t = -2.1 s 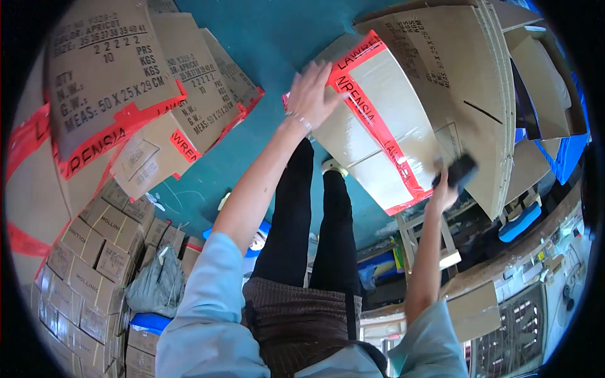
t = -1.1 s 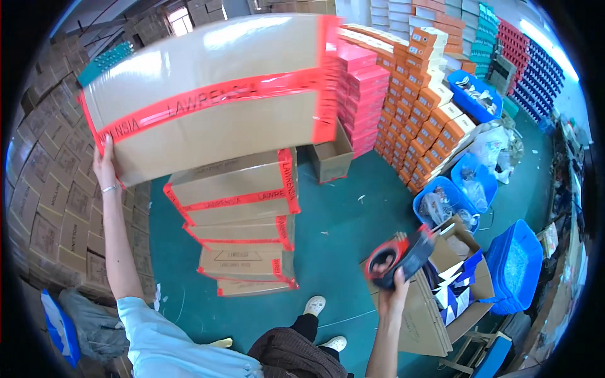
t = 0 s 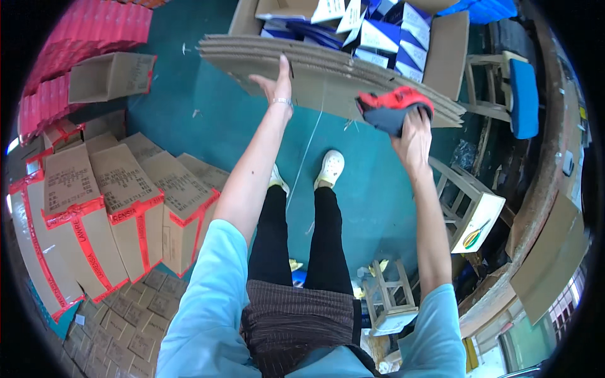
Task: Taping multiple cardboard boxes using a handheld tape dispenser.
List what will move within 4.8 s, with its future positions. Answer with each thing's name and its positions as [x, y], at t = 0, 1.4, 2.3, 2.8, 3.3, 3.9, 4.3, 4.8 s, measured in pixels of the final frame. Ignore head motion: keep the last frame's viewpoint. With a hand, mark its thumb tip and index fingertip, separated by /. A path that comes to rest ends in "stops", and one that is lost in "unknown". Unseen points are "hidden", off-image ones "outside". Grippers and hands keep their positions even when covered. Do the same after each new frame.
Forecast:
red and black tape dispenser: [395, 109] [331, 136] [328, 157] [270, 158] [278, 162] [274, 166] [379, 178] [354, 221]
cardboard box with red tape: [326, 83] [274, 158] [277, 154] [275, 143] [276, 138] [282, 148] [293, 157] [329, 156]
left hand: [284, 59]/[249, 81] [249, 153]/[243, 124] [275, 161]/[226, 156] [244, 150]/[243, 134] [224, 147]/[226, 146] [230, 143]/[228, 140] [230, 140]/[216, 131] [352, 198]/[353, 197]
right hand: [396, 132]/[401, 115] [319, 156]/[337, 146] [332, 166]/[339, 153] [270, 181]/[285, 171] [276, 177]/[291, 168] [279, 180]/[302, 174] [369, 186]/[387, 191] [352, 236]/[363, 231]

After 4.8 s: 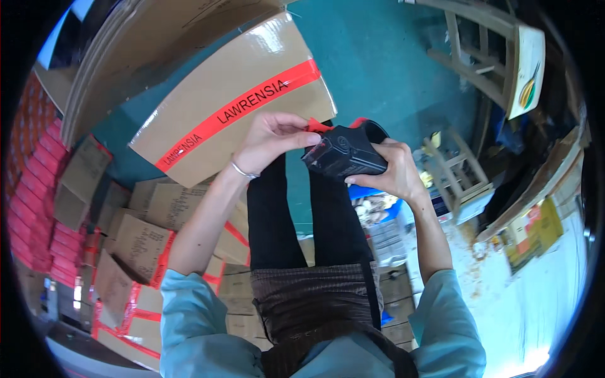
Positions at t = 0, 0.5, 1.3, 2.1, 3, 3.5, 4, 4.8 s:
red and black tape dispenser: [346, 151] [323, 131] [99, 130] [362, 78] hidden [258, 353] [228, 38] outside
cardboard box with red tape: [236, 104] [244, 100] [169, 163] [212, 124] [121, 372] [121, 345] stops
cardboard box with red tape: [151, 57] [151, 57] [151, 57] [151, 57] [151, 57] [151, 57] [151, 57] [160, 103]
left hand: [312, 133]/[316, 126] [256, 6]/[240, 1] [199, 214]/[200, 210] [167, 162]/[158, 164] outside [125, 349]/[124, 352] [74, 169]/[97, 160] [143, 146]/[108, 165]
right hand: [352, 175]/[366, 157] [325, 142]/[341, 153] [111, 133]/[91, 119] [347, 50]/[347, 52] unknown

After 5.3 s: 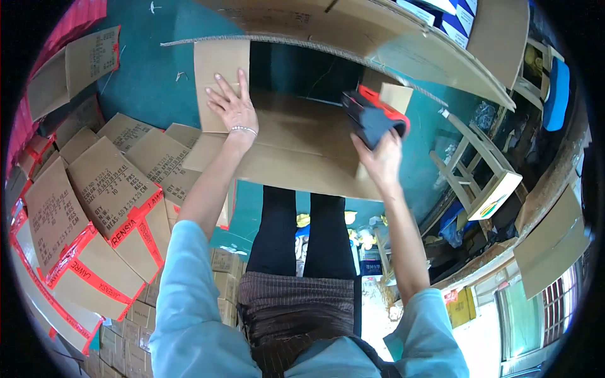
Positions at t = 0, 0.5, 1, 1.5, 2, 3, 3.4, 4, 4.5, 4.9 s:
red and black tape dispenser: [376, 116] [376, 127] [375, 135] [298, 134] [301, 131] [415, 157] [389, 205] [349, 179] [375, 210] [258, 35]
cardboard box with red tape: [298, 118] [303, 122] [301, 114] [309, 103] [304, 97] [320, 119] [347, 122] [309, 108] [317, 111] [317, 111]
left hand: [242, 107]/[241, 71] [275, 189]/[281, 139] [293, 125]/[230, 112] [259, 106]/[258, 86] [240, 100]/[241, 97] [233, 90]/[214, 80] [391, 177]/[390, 175] [403, 68]/[390, 56] [373, 185]/[367, 185] [197, 186]/[201, 180]
right hand: [362, 139]/[380, 127] [375, 146]/[383, 125] [379, 156]/[388, 136] [304, 168]/[314, 150] [297, 152]/[313, 141] [405, 163]/[420, 170] [386, 223]/[393, 221] [347, 178]/[338, 190] [367, 225]/[371, 220] [280, 61]/[287, 25]

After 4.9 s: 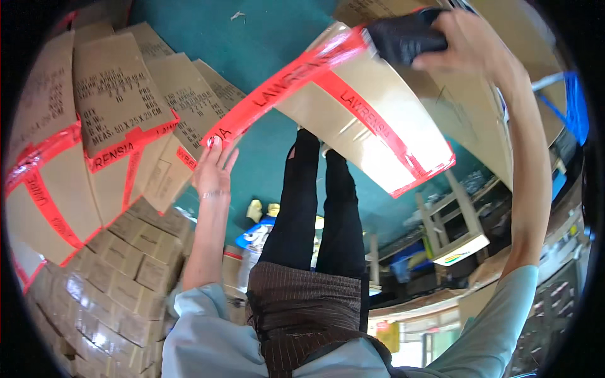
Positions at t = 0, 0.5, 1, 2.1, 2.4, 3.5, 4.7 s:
red and black tape dispenser: [406, 38] [438, 81] [401, 200] [437, 290] [436, 285] [471, 169] [425, 152]
cardboard box with red tape: [369, 113] [369, 113] [344, 96] hidden hidden hidden hidden
cardboard box with red tape: [473, 113] [473, 113] [473, 113] [473, 113] [473, 113] [436, 122] [364, 105]
left hand: [223, 136]/[225, 132] [266, 89]/[248, 80] [300, 87]/[269, 47] unknown
right hand: [414, 72]/[432, 50] [416, 91]/[430, 99] [416, 190]/[408, 183] [453, 299]/[439, 282] [429, 291]/[428, 275] [461, 183]/[470, 177] [408, 163]/[422, 160]

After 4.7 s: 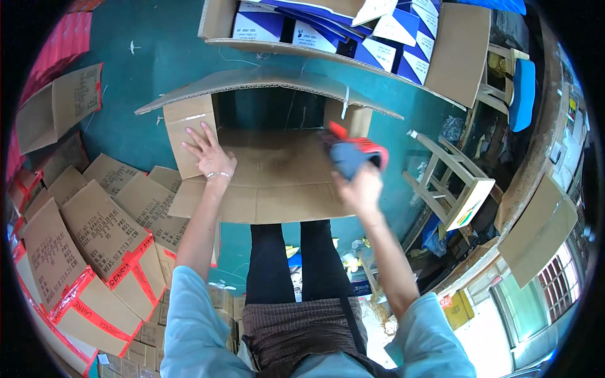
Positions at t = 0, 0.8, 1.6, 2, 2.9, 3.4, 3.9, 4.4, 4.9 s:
red and black tape dispenser: [354, 153] [373, 107] [262, 141] [268, 145] [378, 154] [383, 191] [362, 210] [333, 191] [359, 196]
cardboard box with red tape: [269, 151] [276, 127] [271, 124] [265, 118] [285, 136] [282, 129] [282, 129] [285, 123] [273, 121]
left hand: [231, 154]/[203, 124] [261, 145]/[203, 137] [222, 136]/[221, 119] [216, 132]/[219, 129] [196, 131]/[191, 126] [318, 153]/[312, 141] [382, 95]/[377, 90] [375, 81]/[361, 76] [331, 170]/[336, 165]
right hand: [341, 175]/[356, 163] [370, 149]/[373, 126] [269, 169]/[285, 153] [269, 169]/[289, 154] [366, 172]/[388, 170] [382, 205]/[392, 204] [361, 223]/[361, 224] [333, 187]/[329, 199] [365, 221]/[372, 205]

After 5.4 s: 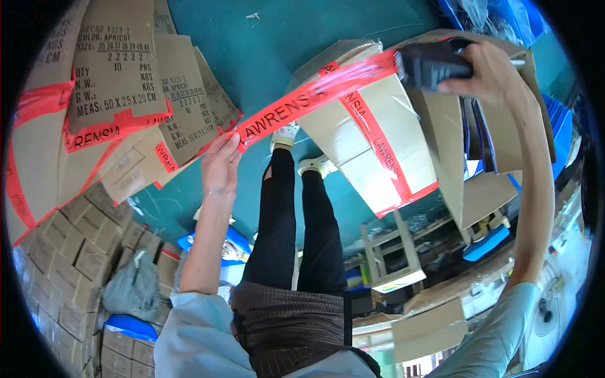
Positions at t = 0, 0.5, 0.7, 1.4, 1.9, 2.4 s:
red and black tape dispenser: [433, 64] [431, 101] [389, 195] [393, 265] [382, 230] hidden
cardboard box with red tape: [367, 132] [367, 132] [364, 126] outside hidden hidden
left hand: [239, 137]/[238, 132] [296, 88]/[269, 69] [325, 109]/[309, 74] outside unknown
right hand: [438, 86]/[457, 69] [407, 121]/[424, 120] [374, 209]/[375, 206] [381, 263]/[380, 263] [371, 236]/[381, 231] [343, 242]/[352, 242]

